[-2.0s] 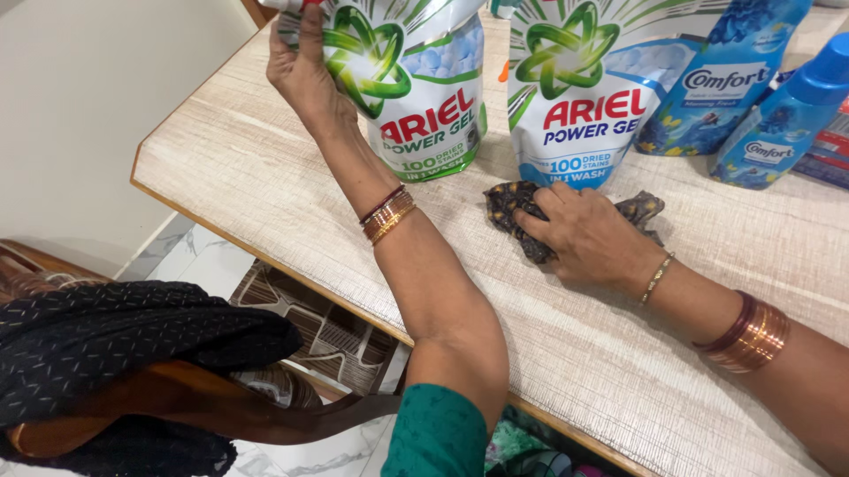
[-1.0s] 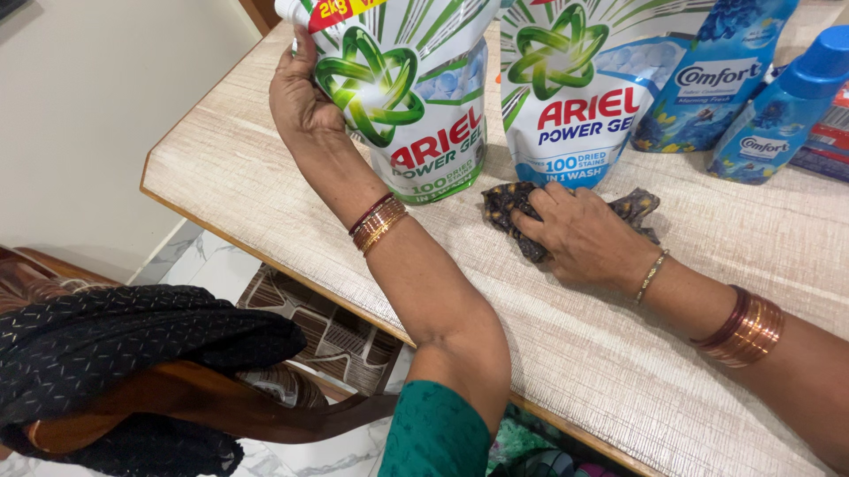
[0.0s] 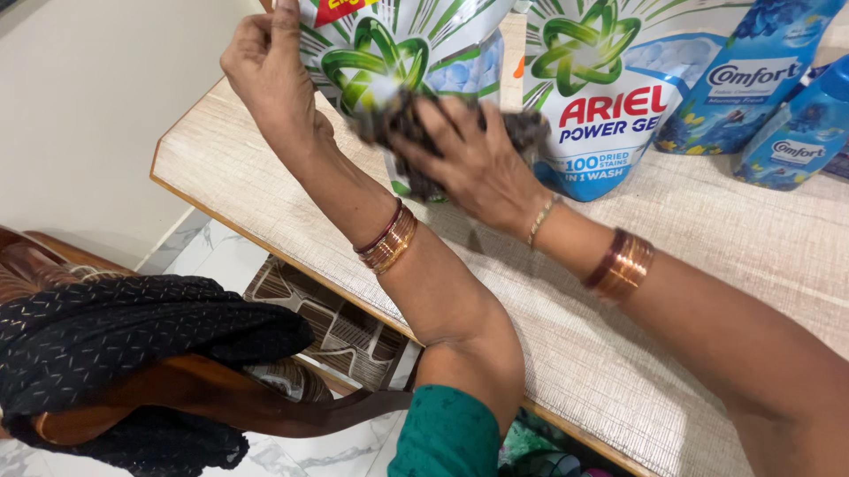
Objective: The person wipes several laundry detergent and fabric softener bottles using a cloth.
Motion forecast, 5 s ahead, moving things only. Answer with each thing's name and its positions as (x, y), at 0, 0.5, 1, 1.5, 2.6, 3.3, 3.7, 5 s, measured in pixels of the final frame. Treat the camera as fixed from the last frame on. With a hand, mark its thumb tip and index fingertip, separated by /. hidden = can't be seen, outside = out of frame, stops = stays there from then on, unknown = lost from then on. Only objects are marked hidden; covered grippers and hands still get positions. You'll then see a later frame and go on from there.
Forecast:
dark patterned cloth: (424, 133) (448, 123) (537, 190) (677, 204) (769, 288) (770, 156) outside outside
large green Ariel detergent pouch: (405, 73) (404, 80) (426, 88) (481, 76) (519, 40) stops
left hand: outside/(298, 26) outside/(290, 18) outside outside (628, 43)/outside (644, 48)/outside (658, 54)/outside (722, 94)/outside
right hand: (431, 166)/(391, 126) (471, 163)/(451, 129) (536, 200)/(516, 178) (609, 230)/(615, 206) (648, 237)/(648, 218) (653, 183)/(661, 98) (701, 175)/(711, 144) outside

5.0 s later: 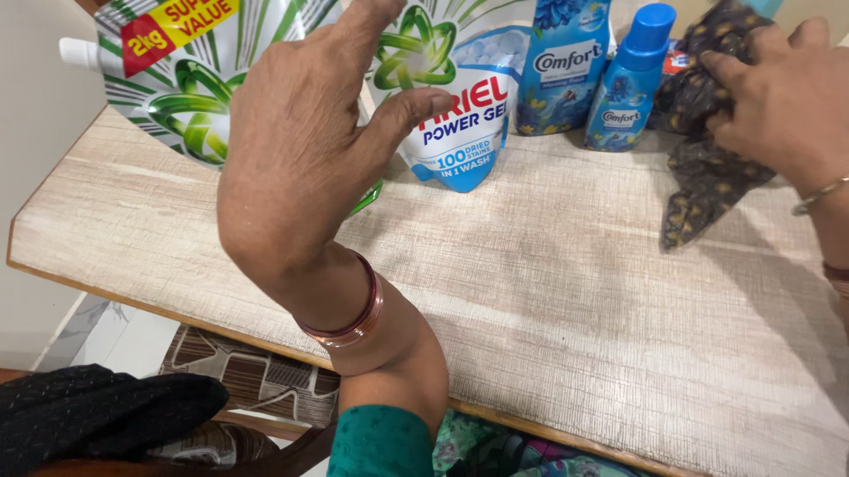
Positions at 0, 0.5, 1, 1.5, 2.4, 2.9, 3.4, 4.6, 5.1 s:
dark patterned cloth: (706, 126) outside outside outside outside (747, 237) (649, 235) stops
green and white scrub brush: hidden hidden hidden (821, 136) (818, 147) (790, 150) stops
left hand: (457, 96)/outside (472, 124)/(433, 16) (486, 135)/(454, 9) (477, 141)/(437, 13) (490, 171)/(449, 16) (513, 197)/(478, 27) (514, 206)/(477, 35) (515, 256)/(478, 46) (495, 207)/(453, 24)
right hand: (721, 110)/(729, 48) (782, 180)/(813, 134) outside (827, 148)/outside outside (698, 238)/(675, 152) outside outside unknown

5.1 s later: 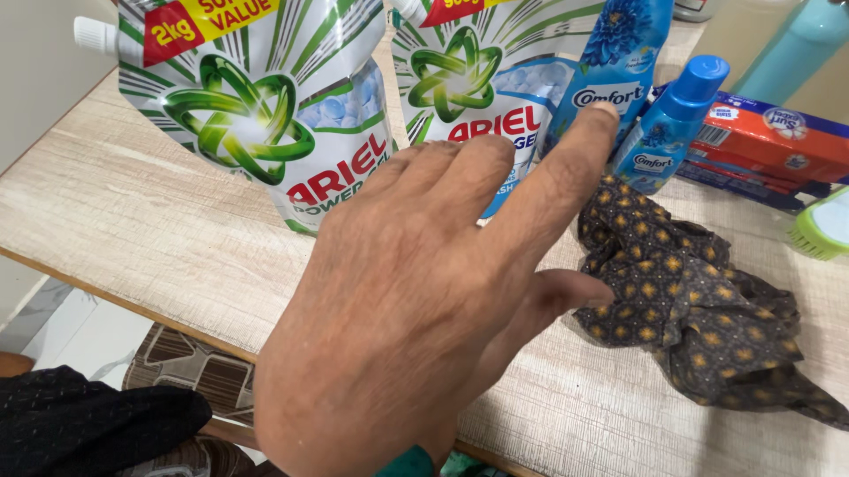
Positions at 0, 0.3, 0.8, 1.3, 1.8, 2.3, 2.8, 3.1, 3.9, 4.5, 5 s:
dark patterned cloth: (690, 298) (690, 298) (690, 298) (690, 298) (631, 291) (578, 337) (646, 322) (614, 346) (629, 307) (627, 312) (652, 317)
light blue liquid bottle: (793, 56) (754, 88) (663, 164) (520, 292) (524, 285) (530, 276) (576, 272) (555, 267) (566, 267) (568, 270) (579, 296)
white bottle cap: hidden hidden hidden (541, 230) (547, 217) (574, 224) (604, 232) (593, 202) (604, 216) (608, 222) (627, 254)
left hand: (594, 307)/(597, 107) (585, 277)/(586, 85) (574, 209)/(556, 94) (576, 199)/(546, 136) (548, 236)/(529, 196) (564, 202)/(559, 185) (603, 220)/(637, 222) (610, 227)/(591, 187) (604, 208)/(649, 198) (601, 215)/(633, 204) (619, 246)/(657, 255)

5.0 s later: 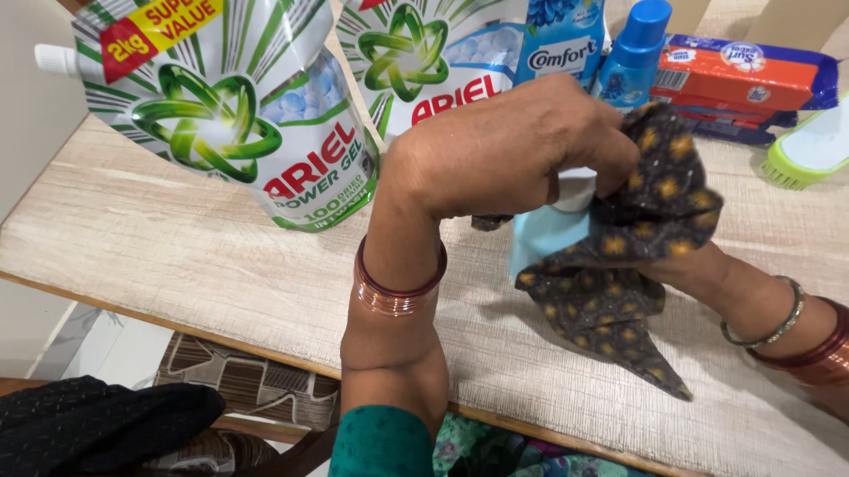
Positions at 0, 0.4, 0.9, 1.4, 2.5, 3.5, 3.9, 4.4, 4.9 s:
dark patterned cloth: (624, 252) (598, 307) (623, 269) (614, 255) (582, 231) (567, 272) (569, 269) (592, 284) (620, 204)
light blue liquid bottle: (549, 238) (554, 247) (565, 242) (549, 229) (545, 151) (550, 142) (556, 149) (559, 147) (561, 162)
white bottle cap: (574, 183) (574, 188) (590, 198) (575, 180) hidden (561, 78) (558, 69) (561, 66) (574, 94)
left hand: (567, 177)/(600, 178) (572, 180)/(596, 175) (588, 166)/(653, 170) (578, 167)/(598, 175) (594, 89)/(600, 54) (583, 169)/(525, 113) (564, 180)/(540, 105) (579, 184)/(537, 104) (584, 185)/(550, 117)
right hand: (581, 258)/(573, 197) (566, 299)/(553, 207) (588, 272)/(575, 225) (573, 266)/(566, 218) (571, 194)/(586, 156) (571, 239)/(580, 176) (562, 229)/(560, 207) (575, 225)/(564, 187) (650, 156)/(648, 137)

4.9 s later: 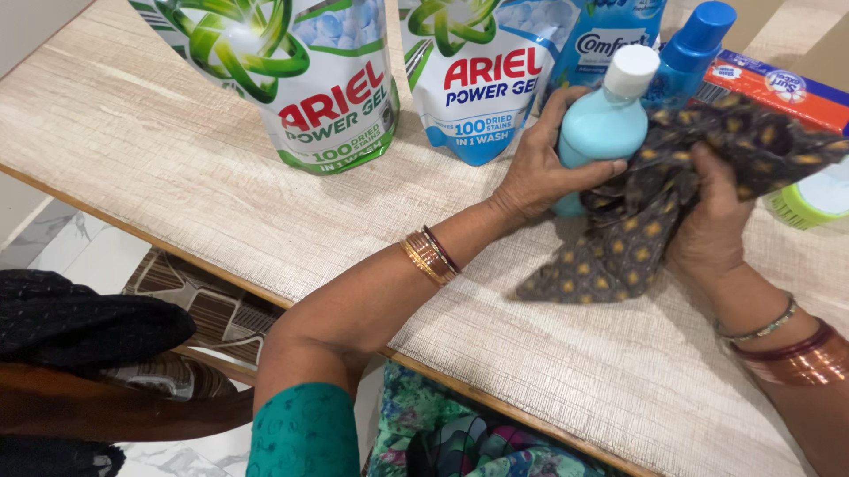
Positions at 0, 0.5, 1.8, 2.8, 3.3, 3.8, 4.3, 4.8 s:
dark patterned cloth: (650, 199) (709, 162) (711, 256) (715, 304) stops
light blue liquid bottle: (601, 142) (607, 171) (615, 186) (641, 197) (656, 235) (641, 277) (637, 239) (636, 234)
white bottle cap: (633, 69) (649, 105) (674, 110) (701, 155) (729, 191) (711, 234) (703, 187) (701, 177)
left hand: (621, 169)/(599, 92) (613, 206)/(622, 120) (643, 225)/(630, 148) (678, 245)/(638, 150) (670, 290)/(686, 200) (613, 322)/(698, 249) (626, 287)/(684, 201) (618, 283)/(679, 188)
right hand: (694, 152)/(695, 132) (834, 109)/(770, 78) (662, 257)/(744, 234) (657, 175)/(671, 137) (672, 205)/(675, 197) (698, 281)/(680, 176) (723, 228)/(726, 145) (681, 208)/(682, 134)

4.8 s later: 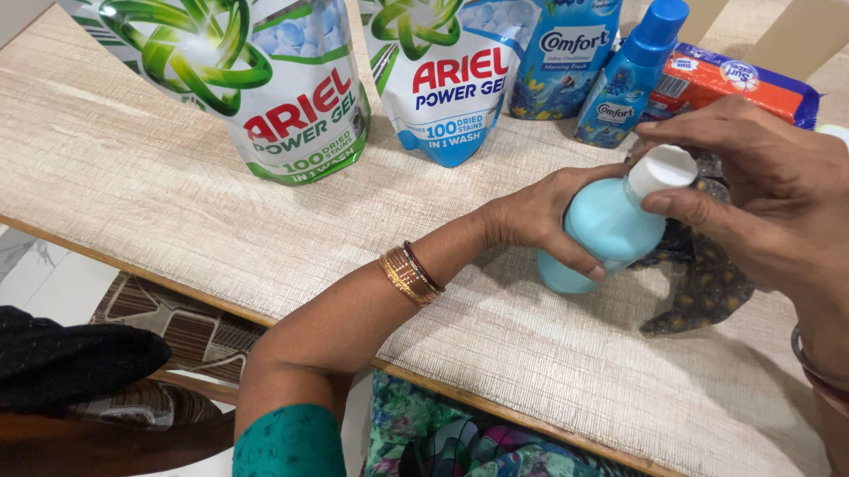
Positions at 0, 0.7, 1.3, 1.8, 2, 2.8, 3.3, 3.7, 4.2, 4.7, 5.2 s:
light blue liquid bottle: (608, 229) (608, 230) (606, 229) (617, 251) (616, 254) (619, 229) (618, 207) (623, 209) (629, 211) (620, 245) (622, 243)
white bottle cap: (665, 172) (665, 173) (805, 115) (762, 240) (779, 268) (730, 171) (719, 108) (692, 142) (705, 155) (690, 219) (691, 187)
left hand: (593, 279)/(645, 182) (595, 279)/(647, 182) (588, 284)/(646, 194) (591, 307)/(666, 221) (587, 309)/(664, 230) (608, 287)/(648, 204) (632, 263)/(636, 175) (638, 264)/(635, 174) (643, 268)/(642, 174) (602, 301)/(666, 210) (615, 301)/(654, 223)
right hand: (647, 203)/(644, 131) (655, 197)/(658, 120) (846, 112)/(812, 92) (695, 258)/(689, 222) (708, 286)/(679, 261) (680, 241)/(678, 165) (733, 118)/(728, 68) (698, 152)/(681, 122) (703, 175)/(698, 144) (709, 233)/(677, 208) (690, 218)/(698, 147)

